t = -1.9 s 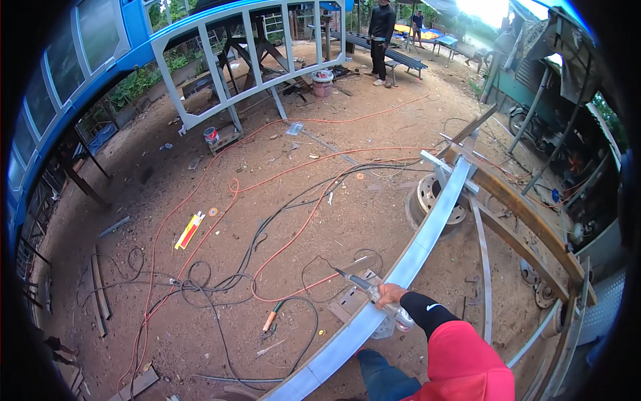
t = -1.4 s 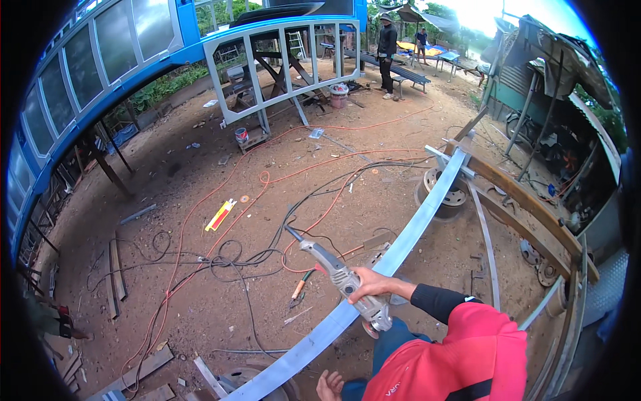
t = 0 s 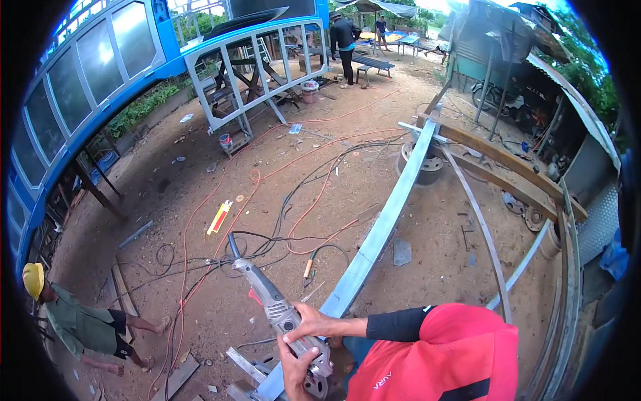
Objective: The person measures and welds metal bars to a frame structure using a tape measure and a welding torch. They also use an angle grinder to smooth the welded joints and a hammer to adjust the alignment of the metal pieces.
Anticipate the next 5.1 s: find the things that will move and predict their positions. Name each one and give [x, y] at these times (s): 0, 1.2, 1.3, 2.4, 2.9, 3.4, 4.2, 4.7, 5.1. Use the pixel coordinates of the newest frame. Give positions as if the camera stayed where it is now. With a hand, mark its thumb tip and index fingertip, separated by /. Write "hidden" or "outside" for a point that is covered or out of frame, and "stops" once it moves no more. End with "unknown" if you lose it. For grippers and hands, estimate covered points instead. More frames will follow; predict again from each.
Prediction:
grey corded angle grinder: [282, 317] hidden hidden outside outside outside outside outside outside
left hand: [316, 351]/[291, 331] [318, 312]/[303, 305] [310, 316]/[295, 311] outside outside outside outside outside outside
right hand: [288, 339]/[279, 315] [376, 203]/[373, 202] [345, 179]/[341, 179] unknown

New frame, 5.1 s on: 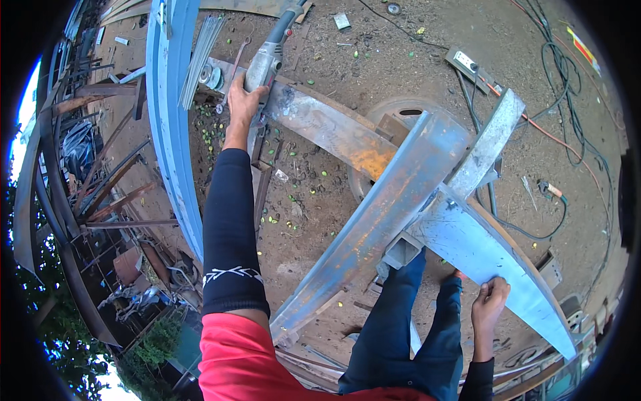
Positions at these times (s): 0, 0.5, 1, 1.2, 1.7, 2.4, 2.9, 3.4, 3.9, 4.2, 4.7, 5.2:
grey corded angle grinder: [266, 60] [268, 84] [268, 84] [268, 84] hidden hidden hidden hidden hidden hidden hidden hidden
long steel pry bar: [475, 122] [475, 122] [475, 122] [475, 122] [468, 150] [449, 285] [476, 363] [466, 359] [483, 370] [487, 374] [496, 368] [506, 360]
left hand: [268, 86]/[250, 72] [326, 288]/[314, 270] [468, 387]/[476, 376] [469, 356]/[472, 346] [493, 220]/[493, 221] [462, 374]/[461, 375] outside outside outside outside [448, 397]/[443, 400] [463, 382]/[456, 380]
right hand: [487, 287]/[490, 289] [457, 268]/[469, 255] [504, 358]/[504, 355] [457, 395]/[457, 393] [435, 369]/[440, 367] [439, 360]/[441, 358] [478, 365]/[476, 358] [497, 360]/[494, 362] [502, 370]/[500, 371] [508, 365]/[507, 365] [508, 359]/[509, 361] [512, 352]/[514, 352]

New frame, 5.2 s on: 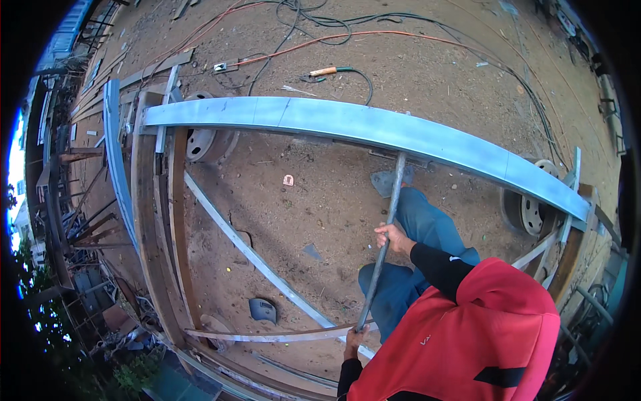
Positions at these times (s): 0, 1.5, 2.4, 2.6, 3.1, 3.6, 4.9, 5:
long steel pry bar: [384, 251] [400, 296] [383, 285] [395, 278] [453, 297] [409, 291] [396, 264] [406, 253]
left hand: [368, 325]/[364, 328] outside [378, 357]/[372, 358] [389, 393]/[385, 395] outside [414, 352]/[408, 354] [334, 370]/[343, 372] [325, 388]/[335, 392]
right hand: [376, 230]/[383, 230] [383, 211]/[395, 213] [384, 203]/[394, 205] [384, 216]/[396, 215] [395, 224]/[406, 221] [377, 186]/[387, 188] [405, 205]/[414, 210] [405, 211]/[415, 215]

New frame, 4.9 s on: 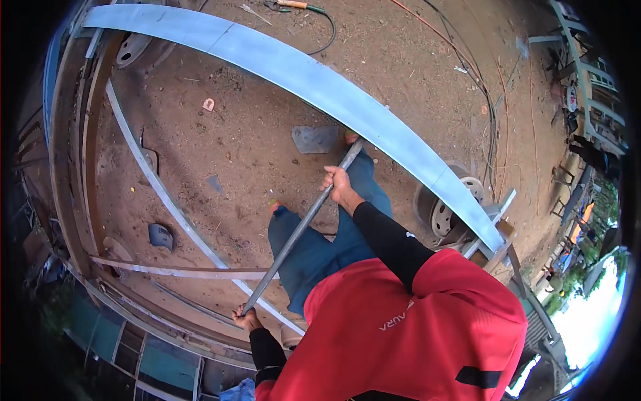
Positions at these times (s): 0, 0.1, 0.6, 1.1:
long steel pry bar: [298, 231] [295, 242] [296, 266] [303, 291]
left hand: [228, 312]/[237, 316] [220, 330]/[230, 336] [225, 382]/[235, 388] [239, 393]/[250, 395]
right hand: [325, 166]/[333, 175] [323, 173]/[332, 181] [321, 184]/[332, 193] [329, 191]/[340, 198]

